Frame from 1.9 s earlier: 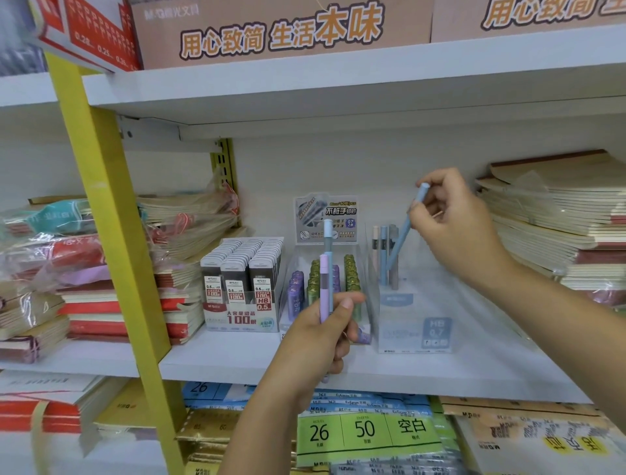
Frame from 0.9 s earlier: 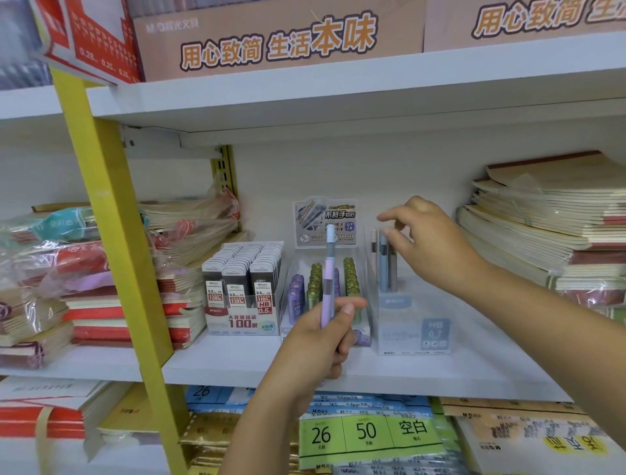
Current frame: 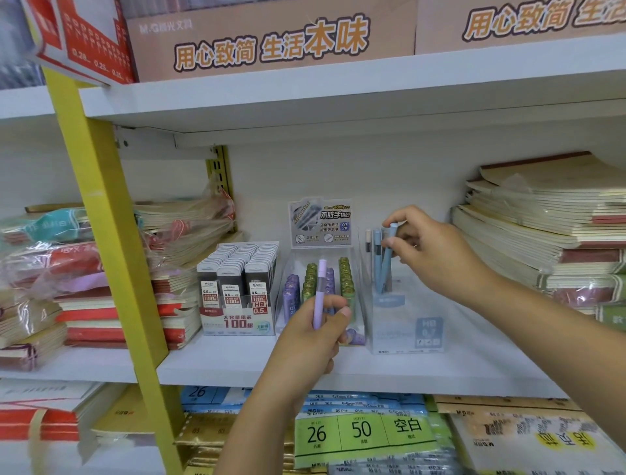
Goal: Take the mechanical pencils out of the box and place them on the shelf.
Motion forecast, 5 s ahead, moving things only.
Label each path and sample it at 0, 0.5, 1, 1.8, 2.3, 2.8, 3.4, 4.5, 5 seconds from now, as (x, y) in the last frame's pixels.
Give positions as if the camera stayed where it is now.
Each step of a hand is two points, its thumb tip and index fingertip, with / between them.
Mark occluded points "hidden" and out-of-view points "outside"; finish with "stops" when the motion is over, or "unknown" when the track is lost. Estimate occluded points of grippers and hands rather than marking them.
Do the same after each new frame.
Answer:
purple mechanical pencil: (319, 296) (317, 293) (327, 286) (410, 238) (399, 252) (394, 258) stops
left hand: (344, 308)/(350, 305) (337, 300)/(345, 308) (332, 295)/(349, 297) (376, 312)/(370, 276) (375, 317)/(375, 277) (373, 319)/(374, 279) outside outside outside
right hand: (384, 240)/(383, 228) (382, 238)/(379, 225) (381, 246)/(374, 239) (414, 201)/(404, 197) (399, 225)/(404, 216) (403, 232)/(395, 224) outside outside outside

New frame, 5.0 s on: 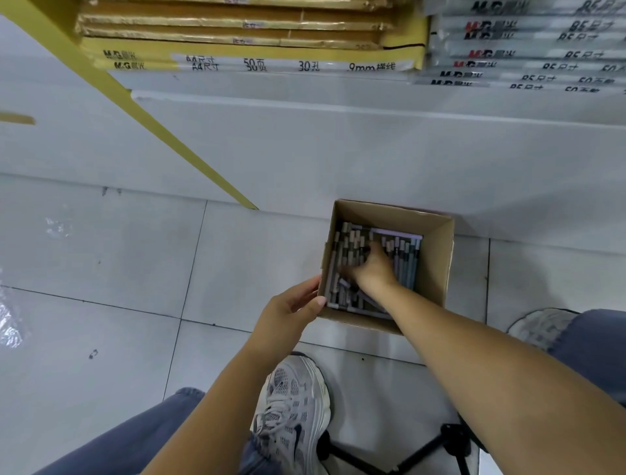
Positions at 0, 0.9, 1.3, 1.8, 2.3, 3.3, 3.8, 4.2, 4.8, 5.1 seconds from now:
bunch of pastel mechanical pencils: (364, 269) (383, 268) hidden hidden hidden hidden hidden hidden hidden hidden
blue mechanical pencil: hidden (367, 258) (437, 255) hidden hidden hidden hidden hidden hidden hidden
left hand: (320, 299)/(328, 276) (334, 291)/(321, 257) (487, 344)/(485, 289) unknown
right hand: (339, 265)/(358, 244) (367, 248)/(366, 234) unknown

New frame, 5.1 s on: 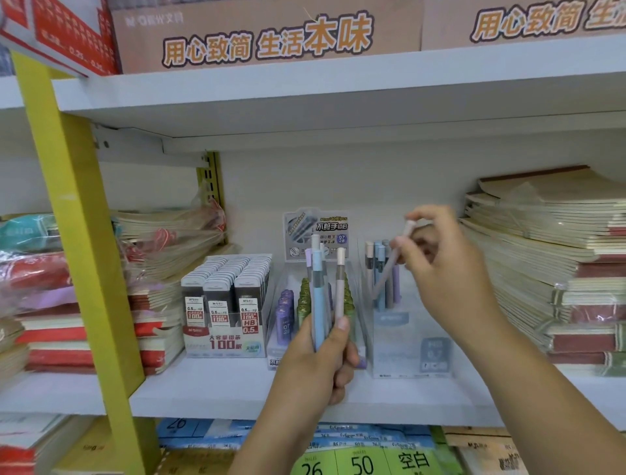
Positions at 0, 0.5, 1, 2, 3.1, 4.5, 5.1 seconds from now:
bunch of pastel mechanical pencils: (324, 297) (327, 300) (330, 300) (319, 296) (320, 292) (329, 296) (345, 294)
pale pink mechanical pencil: (393, 261) (383, 278) hidden hidden hidden hidden hidden
pale pink mechanical pencil: (339, 294) (344, 295) (356, 293) (382, 280) (376, 280) stops
grey mechanical pencil: hidden hidden (339, 289) (335, 287) (428, 235) (408, 271) (407, 272)
purple mechanical pencil: hidden hidden hidden (314, 288) hidden (333, 288) (337, 291)
pinkish grey mechanical pencil: hidden hidden hidden (320, 281) (327, 276) (343, 283) (359, 275)
left hand: (344, 317)/(349, 326) (346, 316)/(353, 320) (351, 320)/(358, 330) (339, 313)/(344, 332) (349, 311)/(359, 311) (348, 314)/(360, 311) (375, 316)/(393, 307)
right hand: (394, 235)/(403, 216) (378, 253)/(385, 247) (381, 249)/(369, 232) (378, 262)/(375, 245) (450, 206)/(460, 181) (413, 248)/(406, 238) (372, 270)/(372, 246)

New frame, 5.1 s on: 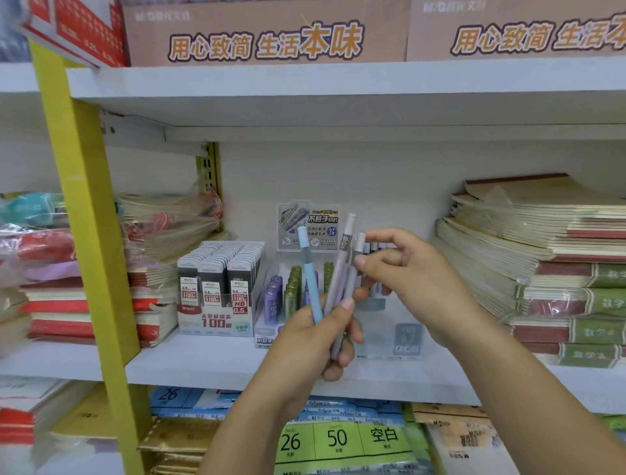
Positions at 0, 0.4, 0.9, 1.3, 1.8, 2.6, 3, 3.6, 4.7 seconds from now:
bunch of pastel mechanical pencils: (327, 279) (315, 279) (315, 283) (315, 283) (317, 283) (313, 278) (319, 281) (320, 283) hidden
grey mechanical pencil: (351, 284) (420, 240) (399, 263) (399, 264) (391, 267) stops
purple mechanical pencil: (321, 277) (324, 279) (327, 281) (327, 281) (331, 281) (413, 229) (390, 266) (383, 268) (383, 268)
pinkish grey mechanical pencil: (340, 262) (327, 268) (324, 272) (323, 271) (325, 272) (320, 271) (331, 276) (335, 275) (392, 265)
blue mechanical pencil: (311, 275) (306, 278) (306, 282) (304, 282) (305, 282) (306, 277) (311, 282) (311, 282) (332, 279)
left hand: (352, 299)/(369, 292) (334, 302)/(352, 306) (330, 297)/(341, 316) (327, 296)/(343, 317) (330, 298)/(347, 316) (331, 295)/(343, 309) (326, 293)/(340, 315) (329, 295)/(347, 309) (328, 289)/(350, 293)
right hand: (352, 258)/(354, 237) (436, 215)/(454, 196) (402, 252)/(408, 243) (403, 249)/(405, 233) (399, 256)/(392, 232) (436, 197)/(455, 186) (392, 245)/(395, 239) (399, 250)/(386, 231) (394, 248)/(392, 232)

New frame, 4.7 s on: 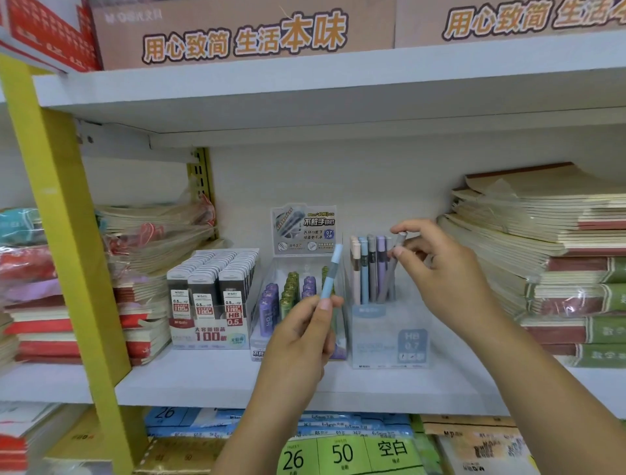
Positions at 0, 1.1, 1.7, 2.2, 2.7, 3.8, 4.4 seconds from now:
pinkish grey mechanical pencil: (391, 267) (376, 274) stops
blue mechanical pencil: (328, 286) (323, 283) (417, 231) (375, 271) (366, 274) stops
left hand: (324, 296)/(348, 300) (318, 302)/(344, 301) (361, 315)/(350, 272) (362, 335)/(358, 285) (360, 334)/(351, 277) outside outside
right hand: (393, 250)/(390, 233) (386, 248)/(370, 231) (434, 203)/(438, 187) (372, 256)/(369, 234) (388, 245)/(378, 227) outside outside

